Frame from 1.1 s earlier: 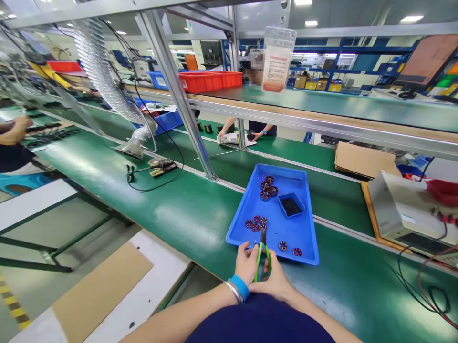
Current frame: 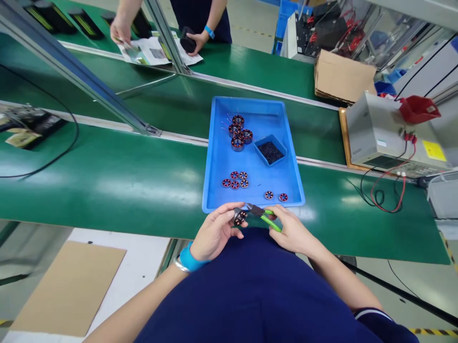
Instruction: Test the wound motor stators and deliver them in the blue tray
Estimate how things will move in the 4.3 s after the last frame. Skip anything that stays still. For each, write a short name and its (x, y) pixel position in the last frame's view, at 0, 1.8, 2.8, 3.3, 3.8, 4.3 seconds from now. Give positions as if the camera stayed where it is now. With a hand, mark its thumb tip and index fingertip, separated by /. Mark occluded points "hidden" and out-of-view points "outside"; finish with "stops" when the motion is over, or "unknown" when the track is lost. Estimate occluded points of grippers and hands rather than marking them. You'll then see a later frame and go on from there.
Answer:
green-handled cutting pliers: (263, 215) (251, 197) hidden hidden hidden hidden
small wound motor stator: (240, 217) (198, 212) (150, 212) (134, 213) (163, 206) (249, 193)
left hand: (236, 212)/(243, 204) (189, 207)/(199, 202) unknown
right hand: (275, 229)/(264, 213) (254, 215)/(241, 204) unknown

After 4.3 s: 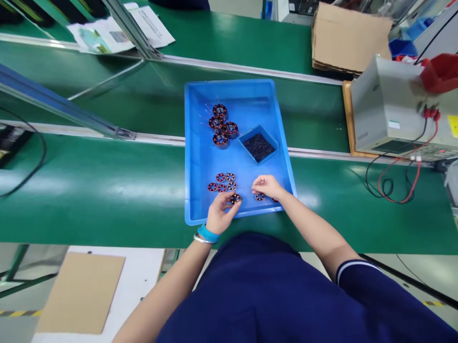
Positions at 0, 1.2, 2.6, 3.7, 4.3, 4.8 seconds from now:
small wound motor stator: (235, 198) (241, 197) stops
left hand: (239, 204)/(234, 194) (246, 203)/(244, 192) (247, 203)/(244, 193) (247, 205)/(248, 195) stops
right hand: (250, 188)/(253, 187) (248, 190)/(246, 184) (250, 195)/(245, 185) (250, 199)/(248, 201) stops

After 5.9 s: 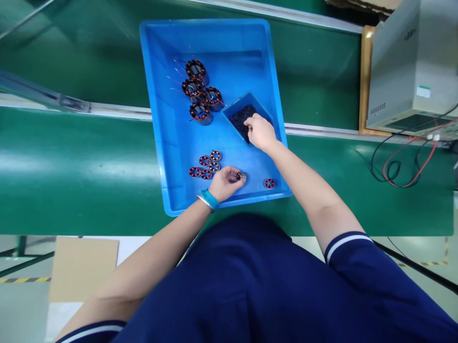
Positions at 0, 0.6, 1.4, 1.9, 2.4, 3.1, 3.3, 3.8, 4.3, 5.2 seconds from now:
small wound motor stator: (240, 176) (226, 177) (223, 177) (225, 181) (227, 179) (231, 178) stops
left hand: (246, 180)/(240, 173) (232, 169)/(231, 173) (234, 175)/(230, 169) (237, 179)/(231, 173) (236, 179)/(227, 174) (237, 179)/(233, 175) (237, 179)/(233, 175) (238, 179)/(233, 176) (237, 178)/(232, 176) (240, 183)/(235, 174)
right hand: (252, 127)/(245, 126) (248, 128)/(247, 131) (238, 184)/(233, 179) (239, 180)/(238, 178) (240, 170)/(244, 168) (237, 168)/(240, 167) (237, 168)/(240, 168) (237, 168)/(240, 167) (236, 169)/(240, 167) (241, 179)/(239, 179)

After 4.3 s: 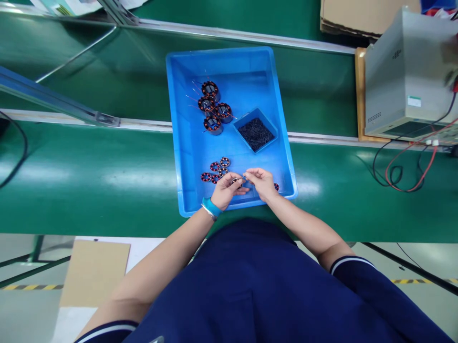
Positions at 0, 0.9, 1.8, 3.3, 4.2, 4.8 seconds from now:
small wound motor stator with red coils: (276, 187) (276, 187) (276, 187) (266, 183) (254, 186) (253, 189)
left hand: (245, 181)/(240, 179) (247, 186)/(242, 178) (250, 190)/(242, 180) (270, 185)/(263, 177) (260, 192)/(259, 182) (259, 195)/(260, 184)
right hand: (244, 173)/(247, 172) (249, 182)/(246, 183) (258, 156)/(254, 153) (276, 168)/(273, 169) (258, 174)/(260, 177) (258, 177)/(261, 179)

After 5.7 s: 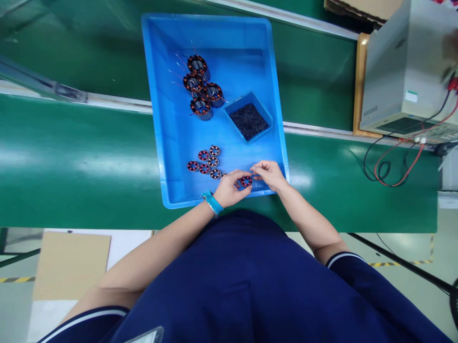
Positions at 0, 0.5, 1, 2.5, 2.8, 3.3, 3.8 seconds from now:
left hand: (251, 187)/(253, 176) (251, 187)/(253, 176) (252, 189)/(250, 178) (254, 189)/(252, 180) (253, 189)/(253, 180) (253, 191)/(253, 181) (240, 183)/(244, 171)
right hand: (251, 169)/(253, 171) (249, 171)/(252, 173) (255, 179)/(255, 182) (253, 177)/(252, 182) (254, 179)/(251, 185) (253, 177)/(252, 183) (261, 149)/(259, 140)

